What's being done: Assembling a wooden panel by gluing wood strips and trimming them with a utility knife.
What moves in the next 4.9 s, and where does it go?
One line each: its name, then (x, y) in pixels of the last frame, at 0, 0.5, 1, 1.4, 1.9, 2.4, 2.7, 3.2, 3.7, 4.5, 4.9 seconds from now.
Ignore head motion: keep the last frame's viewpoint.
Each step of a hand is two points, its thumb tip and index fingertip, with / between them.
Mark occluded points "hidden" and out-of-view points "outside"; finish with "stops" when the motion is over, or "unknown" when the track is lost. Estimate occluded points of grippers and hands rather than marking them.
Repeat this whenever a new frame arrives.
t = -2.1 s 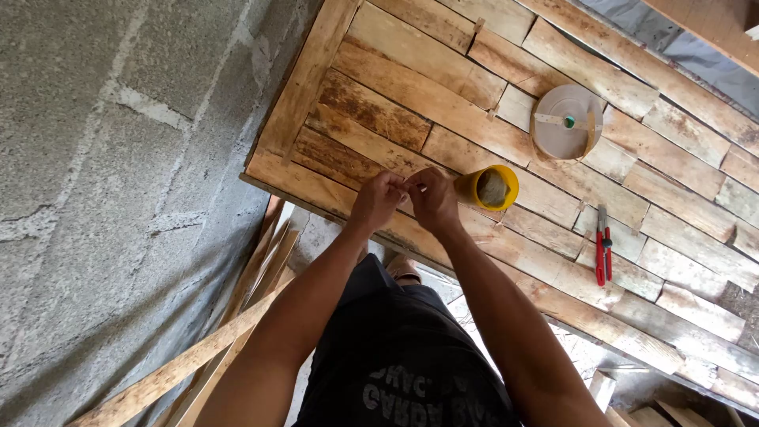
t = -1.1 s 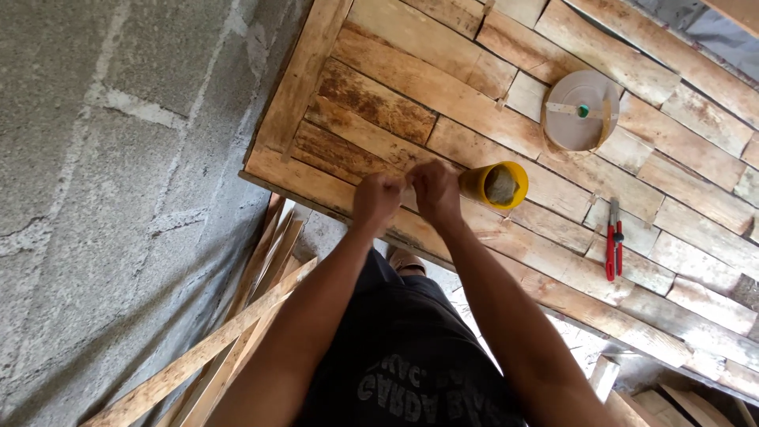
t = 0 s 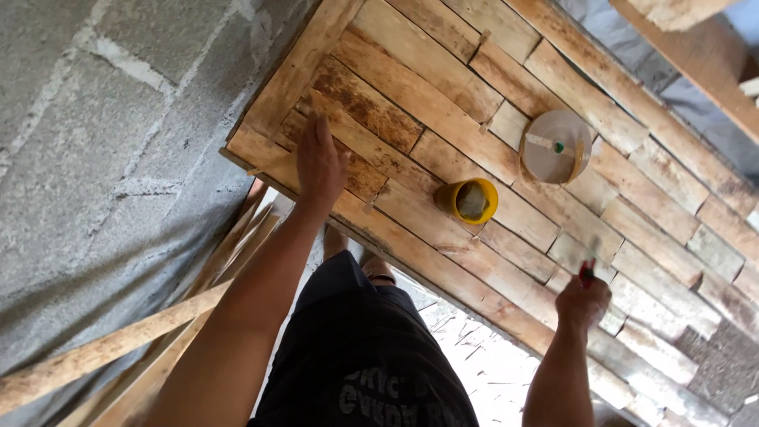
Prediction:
red utility knife: (588, 270) (536, 188) (486, 168) (503, 166) (571, 171) (574, 172) (573, 173) (431, 173) (355, 156) (354, 162) (357, 165)
yellow cup with sponge: (468, 200) (468, 200) (454, 195) (469, 195) (523, 194) (525, 193) (525, 193) (509, 198) stops
strip of brown paper tape: (288, 158) (279, 158) (279, 151) (282, 148) (282, 147) (285, 146) (285, 148) (284, 164) (278, 166) (272, 166) (270, 165)
left hand: (349, 151)/(322, 112) (355, 154)/(319, 117) (353, 152)/(326, 119) (354, 149)/(327, 118) (356, 149)/(329, 118) (357, 147)/(330, 115) (357, 147)/(330, 115) (350, 144)/(315, 113) (343, 142)/(302, 113) (338, 138)/(294, 110) (336, 136)/(294, 109)
right hand: (571, 277)/(587, 282) (525, 214)/(542, 191) (444, 211)/(476, 173) (460, 212)/(489, 179) (511, 206)/(549, 181) (511, 207)/(551, 179) (508, 214)/(554, 179) (443, 197)/(453, 170) (383, 168)/(373, 153) (389, 170)/(373, 155) (388, 176)/(374, 158)

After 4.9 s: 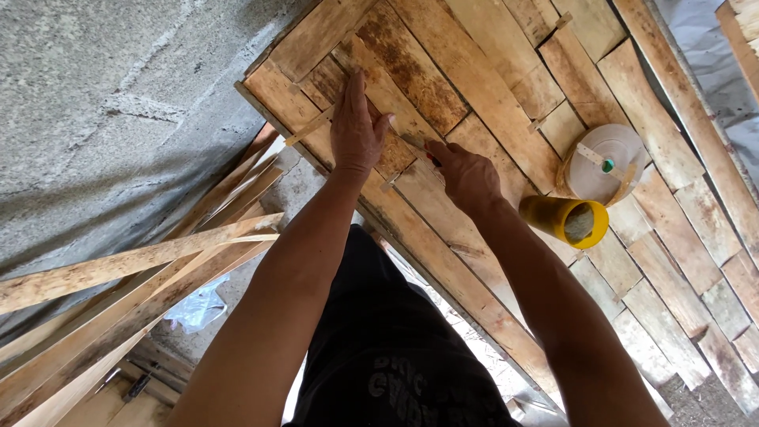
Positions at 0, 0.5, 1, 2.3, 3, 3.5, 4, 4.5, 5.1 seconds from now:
red utility knife: (427, 152) (439, 163) (438, 171) (424, 163) (433, 167) (440, 184) (417, 146) (407, 139) (410, 131)
strip of brown paper tape: (313, 126) (314, 126) (308, 129) (306, 135) (305, 125) (306, 132) (303, 129) (305, 128) (240, 64)
left hand: (390, 111)/(356, 70) (390, 113)/(355, 69) (386, 116)/(350, 73) (385, 118)/(348, 76) (381, 119)/(349, 74) (385, 118)/(350, 72) (385, 118)/(348, 73) (379, 112)/(353, 74) (248, 76)/(243, 74)
right hand: (438, 168)/(428, 144) (450, 178)/(440, 157) (444, 183)/(439, 160) (438, 172)/(421, 148) (450, 181)/(431, 158) (457, 199)/(437, 172) (405, 167)/(421, 160) (407, 146)/(422, 150) (403, 145)/(420, 143)

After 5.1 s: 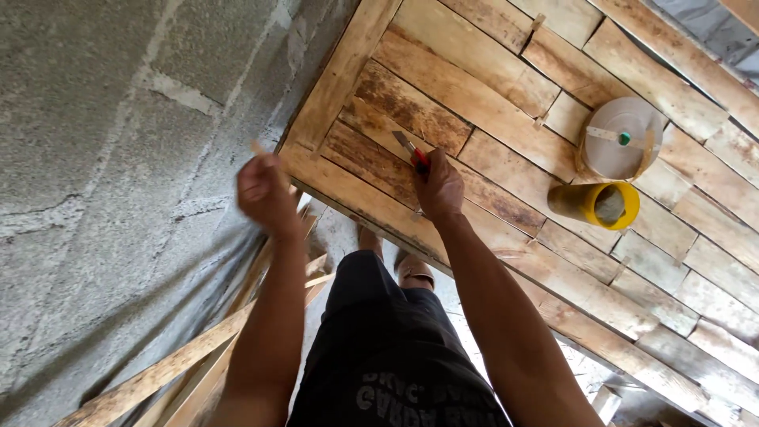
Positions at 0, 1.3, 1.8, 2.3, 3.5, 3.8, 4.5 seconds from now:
red utility knife: (416, 155) (584, 288) stops
strip of brown paper tape: (259, 152) (377, 177) (395, 202) (474, 225) (583, 281) (572, 261) (568, 239)
left hand: (268, 160)/(263, 159) (377, 180)/(378, 178) (378, 180)/(396, 190) (481, 223)/(479, 218) (605, 259)/(593, 246) (582, 258)/(578, 217) (603, 221)/(596, 188)
right hand: (414, 166)/(429, 161) (507, 236)/(505, 233) (457, 212)/(456, 208) (611, 323)/(615, 308) (640, 275)/(645, 273) (646, 237)/(653, 232) (626, 209)/(627, 202)

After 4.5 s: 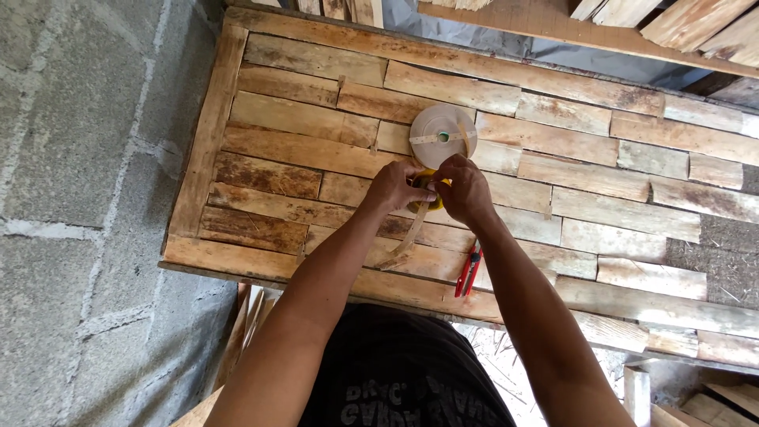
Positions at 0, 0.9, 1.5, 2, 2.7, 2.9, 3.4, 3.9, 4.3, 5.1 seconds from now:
strip of brown paper tape: (415, 228) (463, 156) (468, 211) (427, 205) (418, 203) (415, 204) (365, 231) (293, 242) (216, 209) (209, 159)
left hand: (434, 201)/(425, 179) (434, 198)/(418, 178) (417, 150)/(427, 143) (425, 206)/(426, 216) (417, 210)/(420, 219) (413, 213)/(416, 221) (366, 238)/(372, 242) (297, 255)/(302, 249) (229, 220)/(239, 220) (214, 165)/(222, 172)
right hand: (436, 184)/(435, 179) (504, 115)/(506, 118) (499, 187)/(500, 180) (452, 192)/(435, 184) (429, 183)/(436, 160) (419, 187)/(430, 159) (368, 213)/(363, 183) (280, 225)/(280, 211) (198, 194)/(198, 182) (201, 143)/(196, 131)

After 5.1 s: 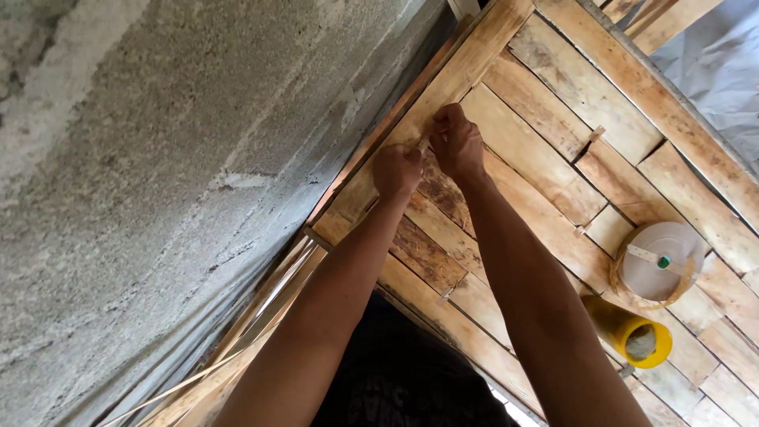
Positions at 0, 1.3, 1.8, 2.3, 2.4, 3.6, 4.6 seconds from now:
red utility knife: (624, 374) (624, 374) (624, 374) (624, 374) (624, 374) outside (443, 163)
strip of brown paper tape: (422, 146) (421, 146) (426, 144) hidden hidden (386, 215) (388, 210)
right hand: (434, 132)/(440, 116) (432, 134)/(444, 112) (456, 124)/(464, 112) (493, 331)/(494, 324) (519, 349)/(522, 343) outside (451, 174)/(456, 164)

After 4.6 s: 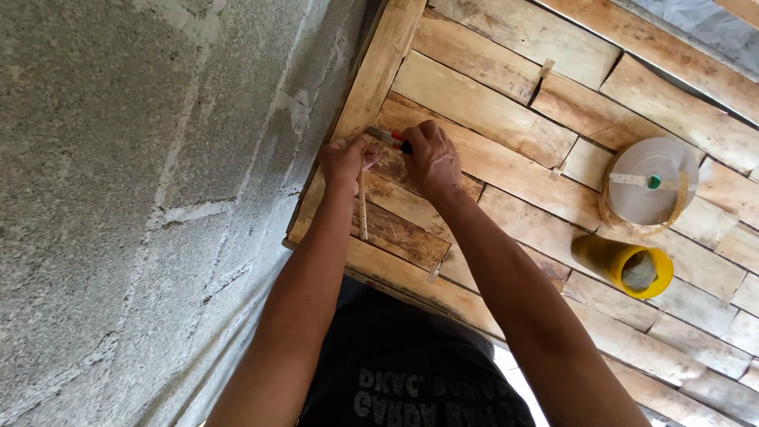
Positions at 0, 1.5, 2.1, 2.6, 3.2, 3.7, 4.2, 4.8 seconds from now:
red utility knife: (395, 141) (385, 138) (443, 155) (461, 174) (477, 220) (520, 292) (552, 339) (545, 288)
strip of brown paper tape: (363, 202) (362, 200) (354, 192) (357, 188) (362, 185) (363, 206) (485, 303) (488, 263)
left hand: (364, 139)/(366, 139) (362, 132)/(364, 135) (375, 124)/(315, 92) (376, 121)/(316, 96) (375, 124)/(312, 97) (362, 197)/(363, 198) (484, 299)/(475, 268) (481, 257)/(480, 262)
right hand: (404, 150)/(405, 139) (396, 143)/(392, 133) (442, 169)/(451, 158) (459, 190)/(470, 179) (469, 231)/(480, 220) (481, 274)/(492, 255) (500, 304)/(507, 288) (504, 261)/(518, 247)

